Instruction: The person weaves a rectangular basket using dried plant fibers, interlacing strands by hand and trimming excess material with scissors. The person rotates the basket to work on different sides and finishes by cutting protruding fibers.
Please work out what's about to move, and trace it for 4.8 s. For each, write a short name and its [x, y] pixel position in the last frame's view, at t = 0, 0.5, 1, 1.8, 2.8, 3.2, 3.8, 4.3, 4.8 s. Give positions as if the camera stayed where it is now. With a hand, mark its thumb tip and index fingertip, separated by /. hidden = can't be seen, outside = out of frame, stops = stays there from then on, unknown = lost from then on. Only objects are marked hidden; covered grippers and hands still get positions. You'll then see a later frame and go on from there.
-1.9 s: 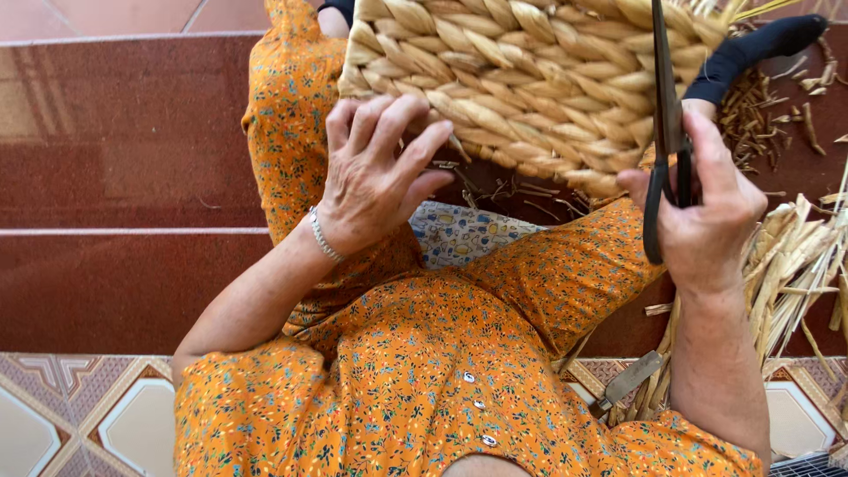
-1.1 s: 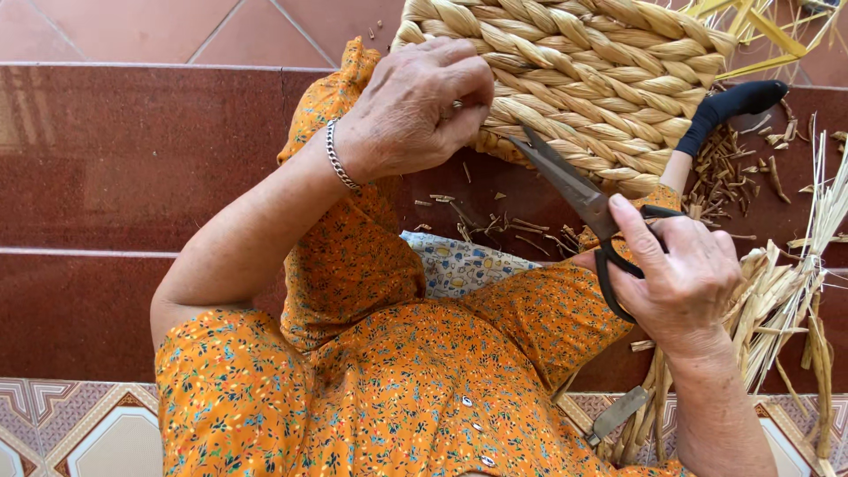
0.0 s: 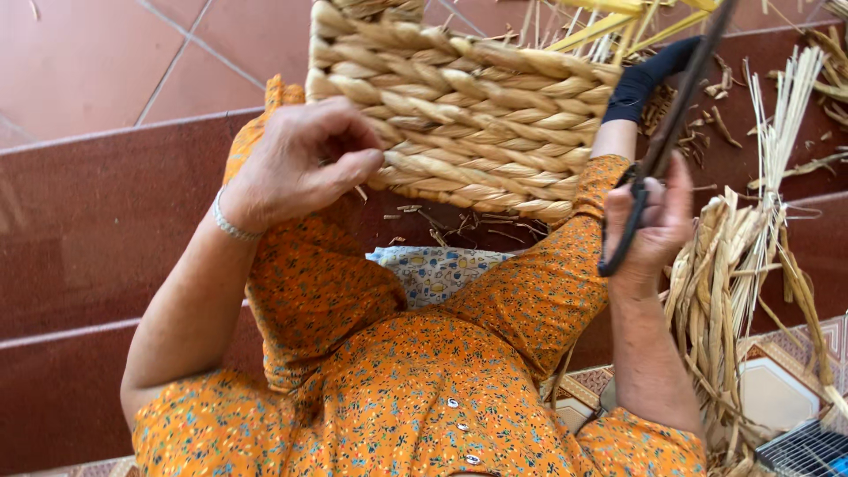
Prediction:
woven rectangular basket: [464, 117] [482, 123] [472, 121] [481, 139] [552, 111] [564, 91] [556, 78] [488, 74] [485, 99]
black-handled scissors: [656, 159] [634, 195] [659, 264] [659, 258] [698, 246] [717, 232] [710, 208] [665, 148] [671, 151]
left hand: [372, 156]/[367, 153] [467, 173]/[466, 161] [591, 88]/[613, 94] [417, 128]/[398, 71] [430, 96]/[395, 48] [390, 56]/[365, 50] [364, 54]/[348, 50] [308, 109]/[283, 104] [361, 140]/[315, 130]
right hand: [615, 188]/[663, 152] [601, 233]/[633, 197] [635, 284]/[660, 263] [639, 293]/[649, 252] [672, 241]/[687, 237] [695, 228]/[705, 220] [693, 197]/[691, 202] [659, 152]/[652, 136] [658, 133]/[661, 133]

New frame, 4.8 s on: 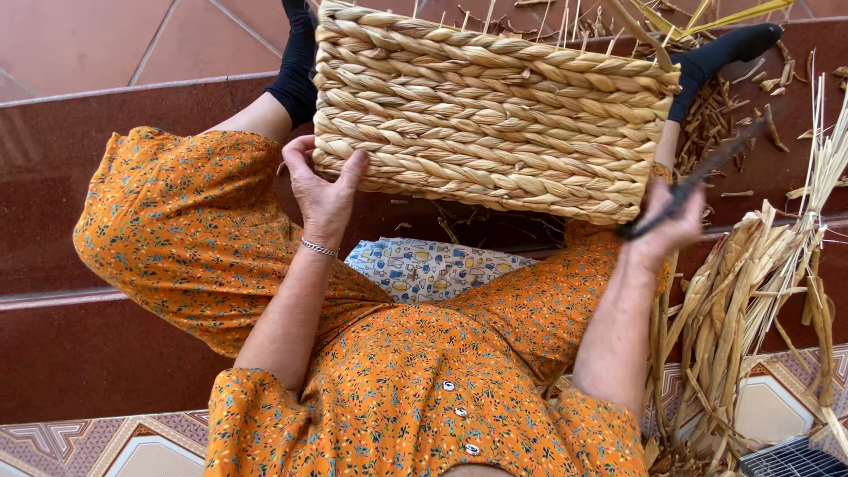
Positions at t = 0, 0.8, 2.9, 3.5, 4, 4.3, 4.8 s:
woven rectangular basket: [493, 117] [502, 130] [487, 127] [481, 125] [474, 129] [478, 139] [502, 157]
black-handled scissors: [686, 188] [606, 176] [551, 185] [508, 186] [519, 189] [653, 210] [694, 162]
left hand: [359, 152]/[314, 136] [512, 86]/[517, 77] [240, 10]/outside [357, 61]/outside [355, 52]/[316, 15] [343, 51]/[318, 22] [360, 76]/[336, 21]
right hand: [674, 168]/[678, 167] [597, 211]/[630, 165] [542, 221]/[568, 167] [505, 225]/[522, 169] [510, 225]/[538, 173] [608, 236]/[663, 207] [666, 182]/[680, 168]

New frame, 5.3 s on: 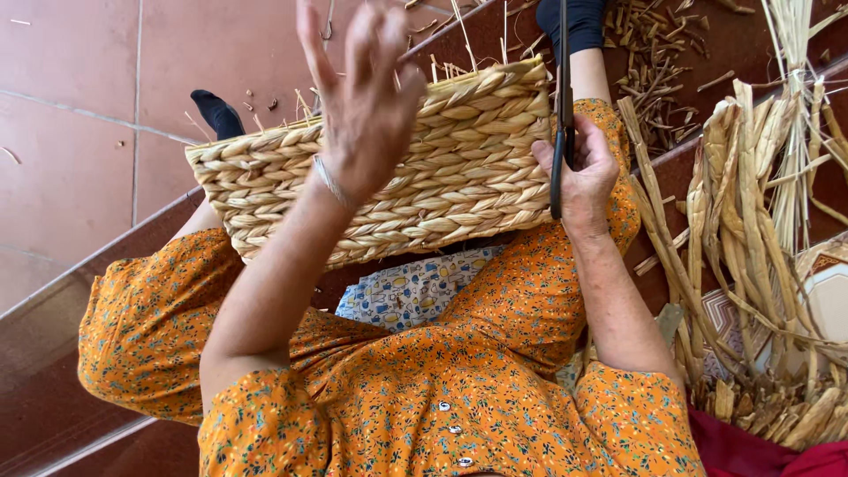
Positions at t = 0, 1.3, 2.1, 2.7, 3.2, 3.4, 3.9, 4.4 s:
woven rectangular basket: [391, 166] [392, 182] [387, 184] stops
black-handled scissors: [563, 113] [604, 110] [577, 125] [551, 123] [548, 118] [523, 126] [520, 90] [479, 102]
left hand: [418, 86]/[417, 76] [461, 234]/[481, 203] [455, 242]/[472, 211] stops
right hand: [539, 141]/[564, 114] [607, 167]/[604, 94] [585, 175]/[585, 104] [556, 175]/[560, 108] [552, 180]/[556, 99] [530, 184]/[533, 105] [537, 147]/[517, 77] [498, 157]/[482, 82]

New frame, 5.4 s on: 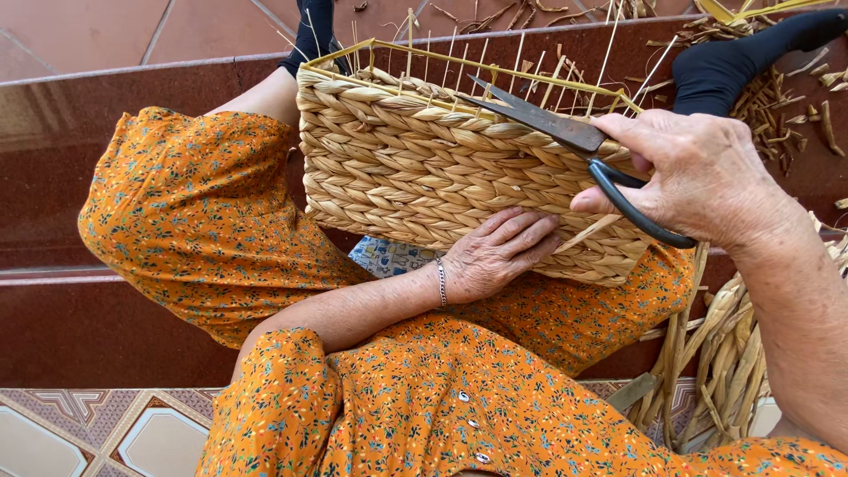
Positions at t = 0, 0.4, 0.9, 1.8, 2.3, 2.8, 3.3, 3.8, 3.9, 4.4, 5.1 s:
woven rectangular basket: [470, 166] [468, 165] [470, 163] [463, 166] [463, 162] [465, 145] [523, 91] [415, 56] [373, 62] [487, 108] [495, 104]
black-handled scissors: [586, 140] [564, 139] [562, 140] [521, 117] [489, 117] [651, 57] [739, 109] [638, 113] [603, 112] [693, 192] [672, 263]
left hand: [524, 265]/[558, 235] [523, 265]/[557, 236] [525, 266]/[558, 238] [528, 267]/[560, 240] [531, 267]/[559, 241] [495, 242]/[516, 226] [366, 115]/[354, 79] [317, 141]/[255, 50] [345, 168]/[297, 87] [482, 260]/[501, 223] [494, 262]/[510, 229]
right hand: [580, 205]/[601, 121] [555, 200]/[578, 117] [557, 198]/[577, 122] [519, 185]/[542, 99] [487, 172]/[507, 101] [602, 106]/[657, 53] [705, 115]/[742, 103] [634, 122]/[612, 130] [603, 122]/[577, 124] [702, 249]/[670, 185] [663, 308]/[680, 242]

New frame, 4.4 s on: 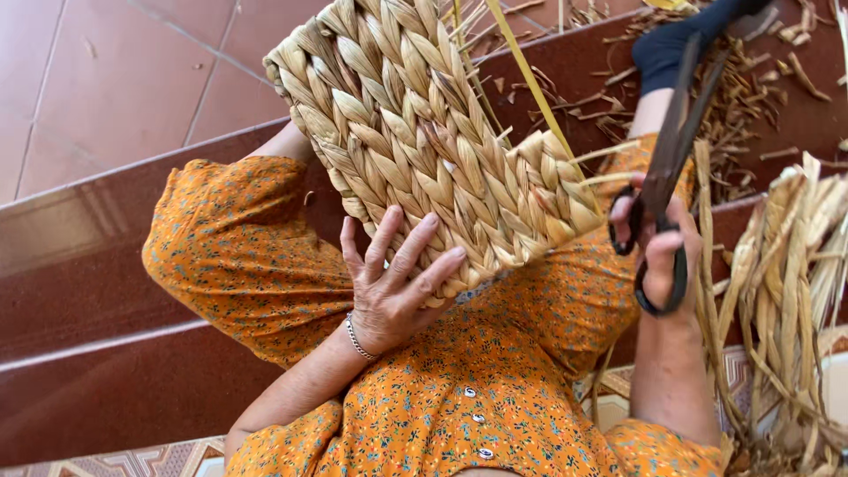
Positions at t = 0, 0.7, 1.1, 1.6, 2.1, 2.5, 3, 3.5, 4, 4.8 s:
woven rectangular basket: [431, 146] [432, 140] [435, 141] [436, 144] [430, 146] [408, 153] [412, 141] [408, 151] [451, 156] [584, 175]
black-handled scissors: [660, 186] [651, 262] [649, 264] [654, 254] [640, 241] [681, 202] [657, 313] [645, 319] [633, 325] [633, 325]
left hand: [456, 283]/[459, 248] [468, 284]/[471, 251] [467, 287]/[473, 256] [461, 290]/[466, 261] [458, 292]/[458, 261] [422, 304]/[401, 265] [425, 282]/[405, 244] [348, 115]/[302, 38] [362, 114]/[324, 69] [459, 194]/[443, 152]
right hand: [668, 242]/[637, 182] [630, 308]/[647, 238] [623, 295]/[642, 244] [623, 309]/[647, 231] [616, 272]/[629, 214] [647, 219]/[669, 196] [639, 319]/[679, 304] [609, 325]/[627, 314] [531, 311]/[551, 223] [660, 231]/[678, 198]

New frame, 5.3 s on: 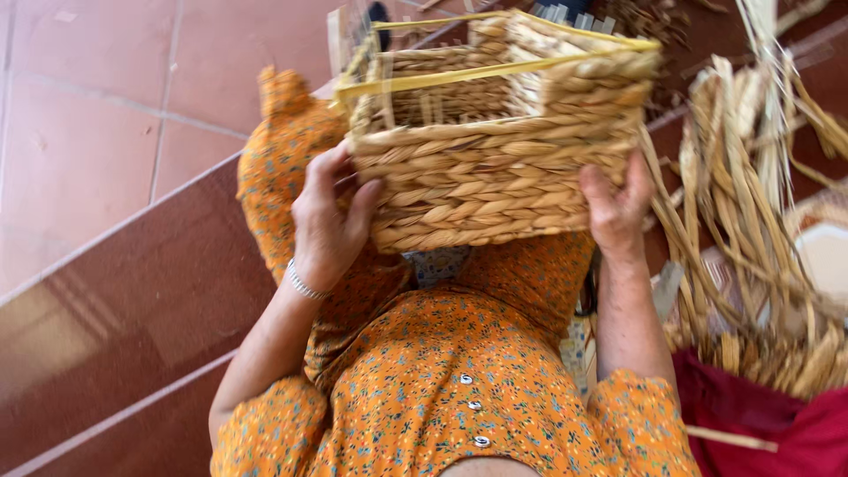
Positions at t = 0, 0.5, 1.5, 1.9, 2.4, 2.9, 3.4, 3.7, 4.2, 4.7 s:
woven rectangular basket: [497, 139] [461, 130] [458, 125] [459, 121] [465, 121] [473, 112] [520, 181] stops
black-handled scissors: [587, 291] [587, 291] [587, 291] [587, 291] [587, 291] [587, 291] [587, 291] [587, 291] [579, 264] [571, 293]
dried plant fiber strand: hidden hidden hidden [716, 160] [713, 166] [726, 139] [604, 302] [577, 337] [552, 295] [539, 296]
left hand: [373, 181]/[344, 141] [353, 171]/[325, 127] [352, 175]/[328, 129] [352, 171]/[326, 125] [352, 168]/[331, 116] [344, 142]/[322, 96] [596, 309]/[608, 259] [588, 294]/[588, 286] [546, 274]/[548, 265] [532, 268]/[536, 267]
right hand: [588, 162]/[596, 133] [640, 154]/[624, 145] [701, 164]/[703, 167] [708, 167]/[720, 171] [706, 172]/[707, 181] [731, 153]/[734, 156] [645, 338]/[659, 332] [597, 413]/[590, 393] [552, 300]/[567, 290] [555, 309]/[568, 297]

